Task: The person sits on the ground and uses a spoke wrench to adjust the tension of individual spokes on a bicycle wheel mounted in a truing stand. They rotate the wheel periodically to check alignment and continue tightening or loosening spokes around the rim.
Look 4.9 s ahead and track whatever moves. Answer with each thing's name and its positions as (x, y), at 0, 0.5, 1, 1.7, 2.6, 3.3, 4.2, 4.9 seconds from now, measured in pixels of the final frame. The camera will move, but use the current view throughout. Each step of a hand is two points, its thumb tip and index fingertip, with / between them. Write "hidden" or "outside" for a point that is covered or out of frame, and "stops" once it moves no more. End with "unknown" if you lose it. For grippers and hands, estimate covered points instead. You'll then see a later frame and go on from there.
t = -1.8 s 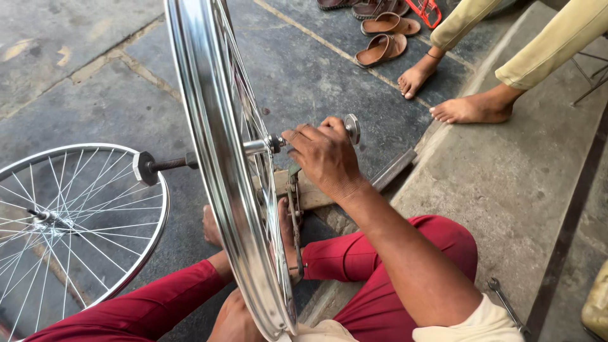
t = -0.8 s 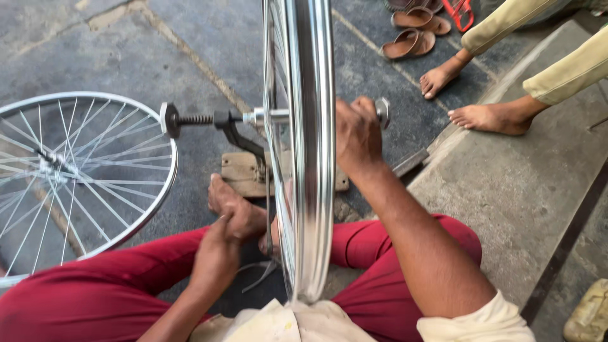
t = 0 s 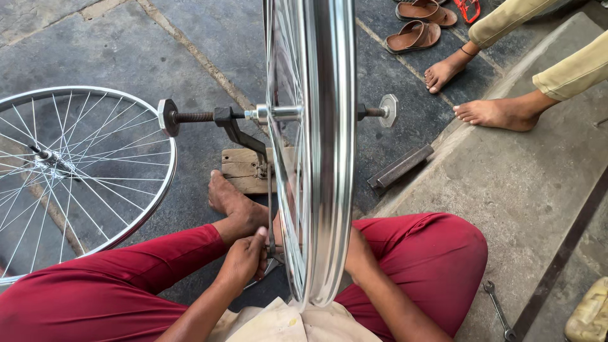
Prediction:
chrome spoked bicycle wheel: (312, 138) (310, 139) (311, 139) (308, 139) (316, 144) (327, 144) stops
left hand: (266, 224)/(268, 251) (255, 227)/(264, 248) (265, 234)/(266, 246) (262, 246)/(259, 246) (291, 297)/(287, 276) (288, 291)/(285, 269) (287, 286)/(286, 268) (286, 285)/(286, 268)
right hand: (325, 234)/(321, 229) (311, 238)/(304, 238) (316, 228)/(305, 231) (317, 229)/(309, 230) (310, 225)/(304, 225) (318, 225)/(313, 222) (295, 243)/(295, 230) (297, 250)/(291, 243)

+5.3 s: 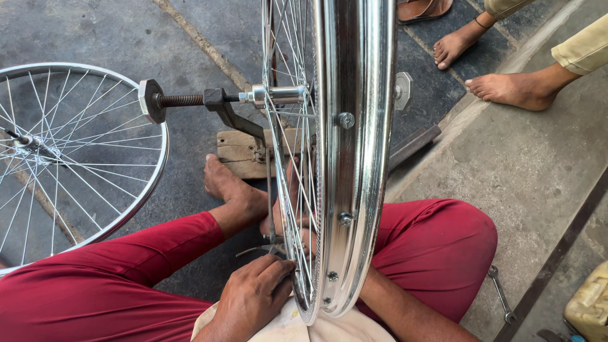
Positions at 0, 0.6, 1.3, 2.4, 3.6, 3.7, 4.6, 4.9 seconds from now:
chrome spoked bicycle wheel: (330, 133) (324, 132) (312, 131) (308, 129) (330, 133) stops
small metal spoke wrench: hidden hidden hidden hidden (296, 245) (296, 243) (291, 229) (293, 238)
left hand: (290, 286)/(290, 267) (288, 282)/(287, 260) (297, 256)/(303, 246) (284, 248)/(284, 230) (298, 259)/(297, 242) (296, 258)/(295, 242) (289, 234)/(285, 218) (302, 246)/(312, 240)
right hand: (303, 238)/(296, 231) (293, 257)/(288, 247) (312, 290)/(314, 278) (308, 305)/(310, 286) (316, 287)/(316, 273) (315, 289)/(316, 273) (314, 289)/(316, 277) (318, 303)/(321, 288)

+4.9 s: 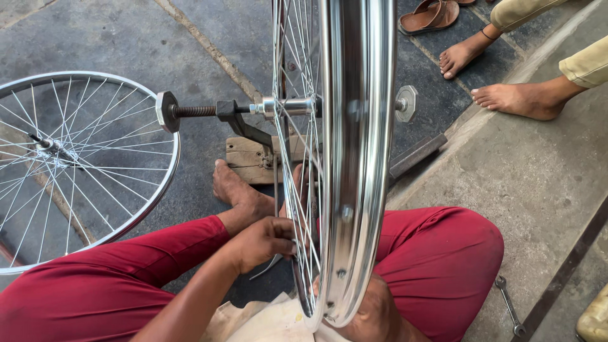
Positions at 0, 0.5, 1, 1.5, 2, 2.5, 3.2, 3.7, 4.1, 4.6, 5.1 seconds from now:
chrome spoked bicycle wheel: (334, 138) (323, 135) (321, 136) (313, 137) (311, 136) (298, 138) (318, 135) (319, 136) (322, 136) (334, 135) (324, 139)
small metal spoke wrench: (294, 243) (288, 226) (291, 244) (293, 259) (296, 276) (292, 256) (288, 233) (287, 224) (291, 231) (294, 239) (293, 255)
left hand: (302, 252)/(313, 245) (283, 223)/(288, 212) (299, 252)/(308, 246) (290, 242)/(286, 234) (306, 277)/(326, 254) (281, 241)/(282, 229) (284, 227)/(287, 219) (284, 223)/(283, 218) (290, 235)/(287, 225) (295, 248)/(299, 234) (292, 266)/(293, 246)
right hand: (317, 309)/(319, 293) (311, 319)/(318, 300) (312, 324)/(317, 297) (310, 309)/(317, 292) (307, 324)/(313, 291) (308, 293)/(308, 280) (315, 296)/(313, 278) (316, 295)/(314, 278) (315, 295)/(316, 278) (318, 312)/(323, 289) (301, 256)/(305, 249)

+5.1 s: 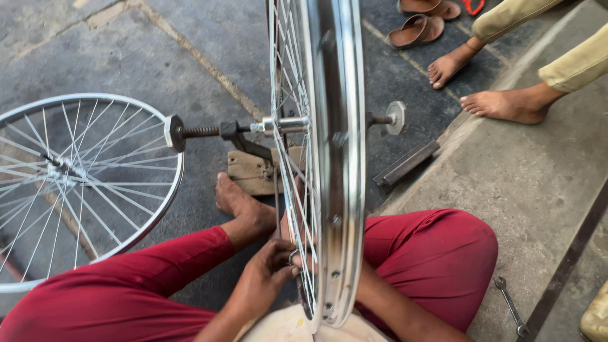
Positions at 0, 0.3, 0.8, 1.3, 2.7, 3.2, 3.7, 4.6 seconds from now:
chrome spoked bicycle wheel: (319, 147) (316, 137) (318, 116) (305, 143) (315, 139) (318, 138) (322, 140) (315, 139)
small metal spoke wrench: (294, 258) hidden hidden hidden hidden hidden hidden (301, 249)
left hand: (292, 269)/(294, 251) (288, 283)/(284, 264) (300, 281)/(300, 272) (295, 300)/(296, 281) (296, 281)/(299, 266) (299, 285)/(300, 268) (300, 291)/(300, 277) (309, 263)/(320, 252)
right hand: (301, 259)/(305, 252) (294, 258)/(298, 246) (317, 253)/(309, 246) (307, 275)/(291, 259) (287, 244)/(291, 239) (329, 220)/(313, 221) (316, 241)/(304, 241) (335, 260)/(336, 249)

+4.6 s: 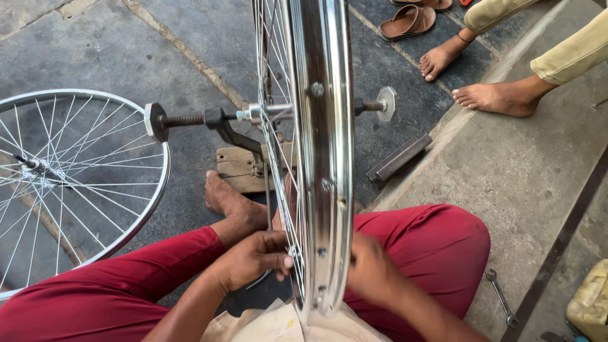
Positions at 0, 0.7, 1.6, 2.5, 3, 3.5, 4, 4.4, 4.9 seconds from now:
chrome spoked bicycle wheel: (306, 139) (313, 140) (314, 142) (317, 140) (320, 139) (313, 132) (306, 135) (307, 138) (313, 145)
small metal spoke wrench: (293, 253) (294, 250) (287, 239) (289, 237) (291, 241) (288, 244) (290, 253) hidden hidden
left hand: (301, 268)/(312, 255) (295, 256)/(295, 241) (286, 247)/(284, 230) (297, 245)/(283, 234) (301, 249)/(293, 215) (299, 248)/(285, 244) (296, 256)/(288, 248) (285, 275)/(290, 268) (294, 311)/(293, 286)
right hand: (328, 264)/(329, 252) (317, 301)/(314, 283) (312, 306)/(313, 283) (314, 311)/(316, 289) (314, 310)/(317, 290) (314, 308)/(316, 291) (309, 252)/(300, 232) (297, 264)/(287, 252) (308, 247)/(291, 236)

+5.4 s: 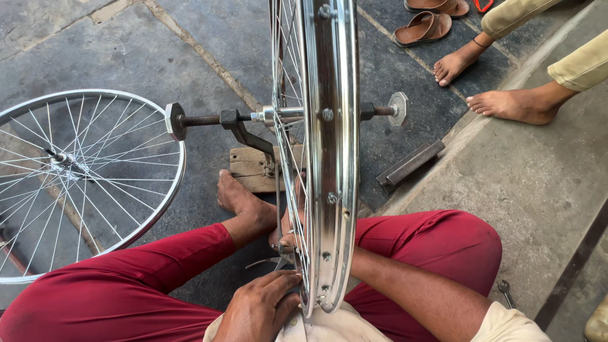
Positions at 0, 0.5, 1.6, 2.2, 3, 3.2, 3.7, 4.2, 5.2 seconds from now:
chrome spoked bicycle wheel: (316, 141) (311, 142) (308, 138) (312, 142) (314, 140) (315, 141) (326, 142) (328, 144) (340, 145)
left hand: (296, 301)/(297, 276) (297, 302)/(296, 280) (306, 316)/(294, 310) (294, 292)/(294, 271) (290, 290)/(291, 263) (300, 309)/(294, 276) (290, 291)/(285, 257) (298, 296)/(298, 275) (307, 303)/(301, 282)
right hand: (282, 242)/(286, 232) (286, 243)/(288, 235) (313, 271)/(287, 265) (298, 236)/(289, 228) (300, 236)/(291, 229) (301, 250)/(292, 239) (315, 230)/(303, 223) (319, 236)/(306, 230) (299, 241)/(294, 227)

